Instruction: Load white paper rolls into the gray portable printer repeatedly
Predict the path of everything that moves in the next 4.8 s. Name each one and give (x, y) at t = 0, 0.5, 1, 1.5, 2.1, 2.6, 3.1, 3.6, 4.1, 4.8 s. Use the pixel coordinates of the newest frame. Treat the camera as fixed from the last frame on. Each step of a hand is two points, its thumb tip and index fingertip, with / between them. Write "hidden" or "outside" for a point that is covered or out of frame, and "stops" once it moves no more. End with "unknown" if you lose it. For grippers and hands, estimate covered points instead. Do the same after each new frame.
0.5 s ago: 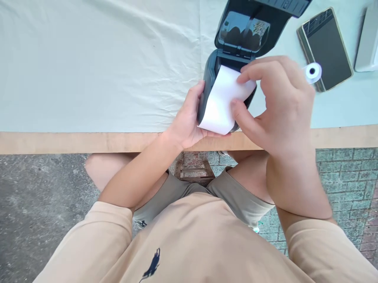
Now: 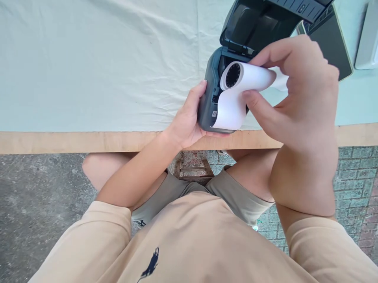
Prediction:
gray portable printer: (227, 88) (228, 89) (226, 89) (230, 91) (232, 92) (229, 91) (226, 88) (229, 94) (216, 79) (216, 81)
white paper roll with wide black core: (247, 77) (236, 84) (230, 83) (225, 107) (222, 117) (220, 116) (228, 81) (239, 92) (290, 83) (263, 105)
left hand: (205, 73)/(229, 94) (206, 73)/(229, 94) (226, 102)/(224, 87) (227, 98)/(227, 89) (211, 83)/(230, 91) (203, 80)/(227, 89) (203, 76)/(231, 90) (214, 78)/(231, 93) (194, 66)/(227, 82) (195, 66)/(229, 80)
right hand: (247, 98)/(245, 77) (240, 100)/(241, 74) (238, 106)/(239, 93) (315, 65)/(290, 25) (230, 98)/(243, 54) (238, 107)/(242, 45) (255, 77)/(249, 81) (245, 94)/(243, 95) (279, 98)/(282, 79) (304, 90)/(328, 67)

